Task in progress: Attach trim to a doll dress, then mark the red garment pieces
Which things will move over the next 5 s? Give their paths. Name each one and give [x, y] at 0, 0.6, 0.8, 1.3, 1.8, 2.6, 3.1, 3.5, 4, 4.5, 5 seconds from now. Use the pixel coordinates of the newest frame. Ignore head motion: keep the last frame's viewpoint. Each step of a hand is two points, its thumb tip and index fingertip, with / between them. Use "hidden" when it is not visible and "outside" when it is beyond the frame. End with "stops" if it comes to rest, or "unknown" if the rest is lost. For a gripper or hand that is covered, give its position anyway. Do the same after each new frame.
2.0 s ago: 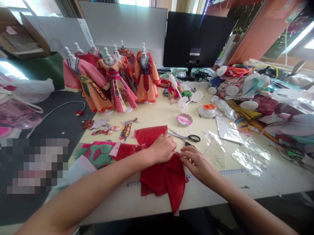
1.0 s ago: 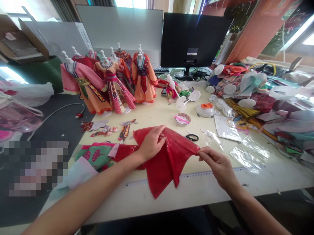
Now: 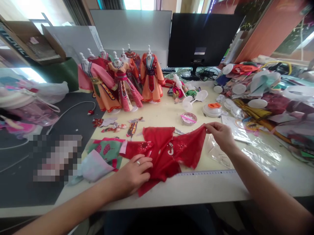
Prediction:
red embroidered garment piece: [161, 153] [160, 155] [161, 154] [160, 156] [159, 162] [157, 163] [158, 159] [156, 157] stops
black-handled scissors: [179, 133] [179, 133] [179, 133] [179, 133] [179, 133] [179, 133] [179, 133] [179, 133] [190, 134] [213, 116] [179, 141]
left hand: [146, 174]/[148, 180] [163, 191]/[160, 174] [166, 181]/[163, 181] [149, 186]/[152, 190] [150, 170]/[155, 157] [120, 136]/[124, 130] [166, 156]/[165, 139] [164, 155]/[163, 138] [166, 157]/[165, 140] [165, 157]/[164, 140] [165, 144]/[167, 137]
right hand: [205, 124]/[204, 127] [209, 134]/[206, 134] [189, 175]/[185, 179] [202, 165]/[198, 167] [207, 164]/[204, 165] [197, 146]/[193, 147] [198, 130]/[200, 139] [203, 131]/[201, 132] [200, 138]/[194, 135] [226, 119]/[225, 116] [190, 145]/[190, 140]

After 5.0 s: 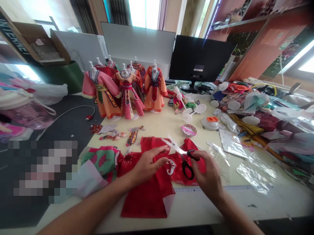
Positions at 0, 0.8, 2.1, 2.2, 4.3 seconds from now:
black-handled scissors: [183, 155] [157, 159] [274, 171] [289, 177] [258, 166]
left hand: [168, 158]/[170, 149] [161, 149]/[163, 153] [160, 149]/[162, 150] [160, 149]/[162, 150] [163, 159]/[166, 153]
right hand: [193, 159]/[193, 155] [172, 159]/[168, 160] [275, 179]/[287, 173] [289, 183]/[299, 178] [251, 203]/[247, 191]

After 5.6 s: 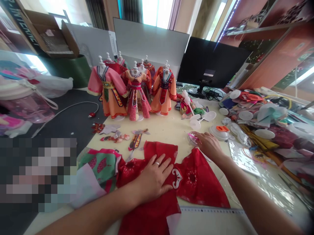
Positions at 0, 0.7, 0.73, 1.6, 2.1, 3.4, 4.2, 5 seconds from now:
red embroidered garment piece: [159, 180] [159, 180] [159, 180] [159, 180] [159, 180] [167, 176] [165, 172] [169, 175]
pink marking pen: [194, 138] [187, 126] [186, 127] [179, 137] [177, 137] [221, 131] [311, 128] [303, 132]
left hand: [174, 187]/[174, 165] [174, 185]/[171, 164] [173, 185]/[171, 164] [170, 175]/[166, 158] [170, 176]/[165, 158] [166, 183]/[165, 155] [165, 178]/[164, 152] [207, 199]/[211, 184]
right hand: [198, 139]/[193, 135] [188, 126]/[184, 124] [186, 127]/[182, 125] [177, 136]/[176, 138] [175, 137]/[174, 138] [220, 129]/[217, 128] [307, 142]/[308, 139] [310, 139]/[311, 130]

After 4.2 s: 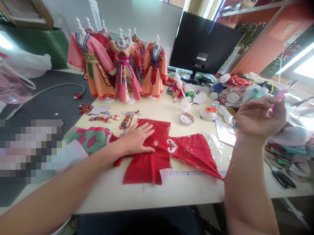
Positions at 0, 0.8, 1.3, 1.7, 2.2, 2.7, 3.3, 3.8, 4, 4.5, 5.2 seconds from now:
red embroidered garment piece: [156, 146] [159, 148] [158, 147] [160, 145] [160, 146] [160, 143] [159, 138] [160, 139] stops
pink marking pen: [282, 94] [274, 98] outside [252, 128] [209, 140] [213, 133] [192, 144] [189, 153] [176, 153] [177, 143] [179, 146]
left hand: [155, 151]/[155, 131] [192, 165]/[197, 154] [190, 163]/[193, 150] [196, 157]/[193, 141] [187, 161]/[191, 137] [169, 169]/[169, 141] [164, 156]/[165, 133] [155, 170]/[163, 142] [155, 170]/[164, 142] [155, 171]/[164, 142] [170, 161]/[169, 160]
right hand: [277, 106]/[278, 106] [280, 103]/[282, 97] outside/[294, 110] [235, 132]/[229, 129] [206, 147]/[200, 143] [208, 142]/[205, 140] [185, 157]/[180, 151] [186, 165]/[179, 161] [176, 167]/[169, 162] [176, 160]/[173, 156] [178, 159]/[174, 158]

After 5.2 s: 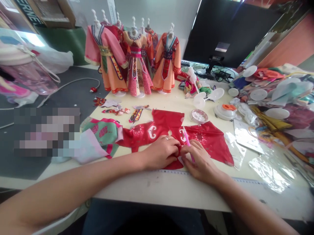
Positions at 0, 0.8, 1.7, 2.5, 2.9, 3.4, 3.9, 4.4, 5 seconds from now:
pink marking pen: [188, 144] [188, 142] [194, 142] [190, 143] [192, 142] [191, 142] [205, 140] [208, 157] [222, 165]
left hand: [178, 158]/[177, 158] [178, 151]/[176, 155] [178, 148]/[179, 138] [179, 150]/[179, 137] [180, 149]/[179, 137] [180, 150]/[180, 138] [170, 143]/[171, 135] [177, 164]/[181, 147] [172, 167]/[180, 151]
right hand: [187, 157]/[183, 157] [184, 156]/[184, 157] [185, 154]/[186, 154] [182, 153]/[183, 152] [183, 152]/[184, 151] [184, 152]/[184, 151] [192, 149]/[195, 147] [200, 167]/[199, 166] [211, 176]/[211, 176]

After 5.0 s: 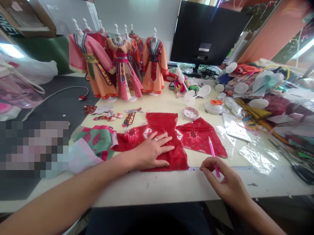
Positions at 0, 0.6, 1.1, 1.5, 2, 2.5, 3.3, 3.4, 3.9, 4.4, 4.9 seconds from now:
pink marking pen: [214, 157] [196, 146] [179, 143] [170, 147] [160, 159] [157, 165] [156, 168] [155, 168] [158, 173] [161, 175] [162, 172]
left hand: [169, 165]/[175, 149] [159, 159]/[168, 139] [152, 135]/[157, 130] [149, 144]/[149, 146] [144, 152]/[144, 153] [141, 156]/[139, 158] [142, 161]/[137, 158] [142, 162]/[137, 157] [143, 161]/[139, 158] [144, 163]/[139, 158] [143, 164]/[141, 156]
right hand: [205, 169]/[205, 169] [193, 157]/[184, 153] [181, 146]/[171, 140] [173, 145]/[166, 147] [161, 158]/[157, 160] [158, 166]/[154, 167] [158, 169]/[152, 170] [158, 169]/[151, 171] [161, 173]/[152, 176] [162, 176]/[154, 178] [165, 172]/[156, 174]

